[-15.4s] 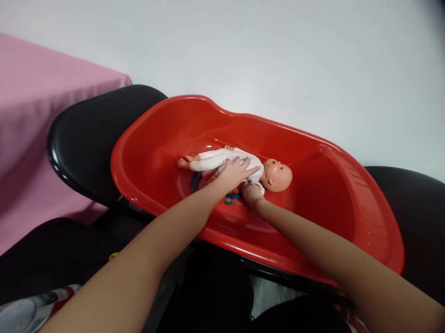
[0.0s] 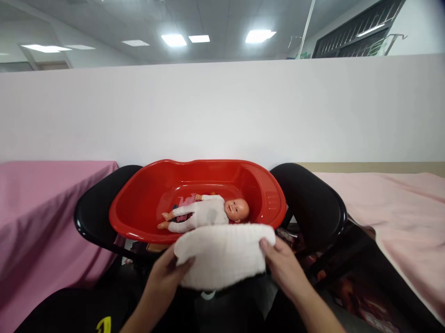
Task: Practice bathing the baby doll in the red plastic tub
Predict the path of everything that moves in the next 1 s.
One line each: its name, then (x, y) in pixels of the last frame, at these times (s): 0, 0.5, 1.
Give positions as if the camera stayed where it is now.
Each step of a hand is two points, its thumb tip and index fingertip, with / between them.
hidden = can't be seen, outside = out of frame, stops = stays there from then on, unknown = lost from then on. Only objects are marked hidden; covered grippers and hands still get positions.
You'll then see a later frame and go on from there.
white patterned washcloth: (222, 255) (206, 261) (208, 255)
right hand: (259, 242)/(248, 235) (237, 263)/(229, 262) (233, 278)/(221, 273)

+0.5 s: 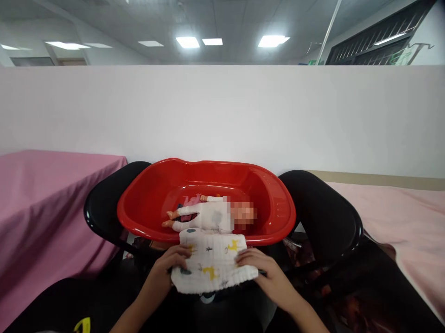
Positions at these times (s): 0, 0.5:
right hand: (244, 268)/(236, 266) (238, 283)/(225, 276)

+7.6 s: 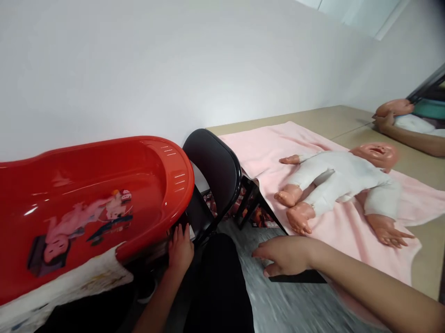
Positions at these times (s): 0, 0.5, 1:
right hand: (266, 278)/(255, 264) (269, 281)/(257, 264) (269, 275)/(254, 254)

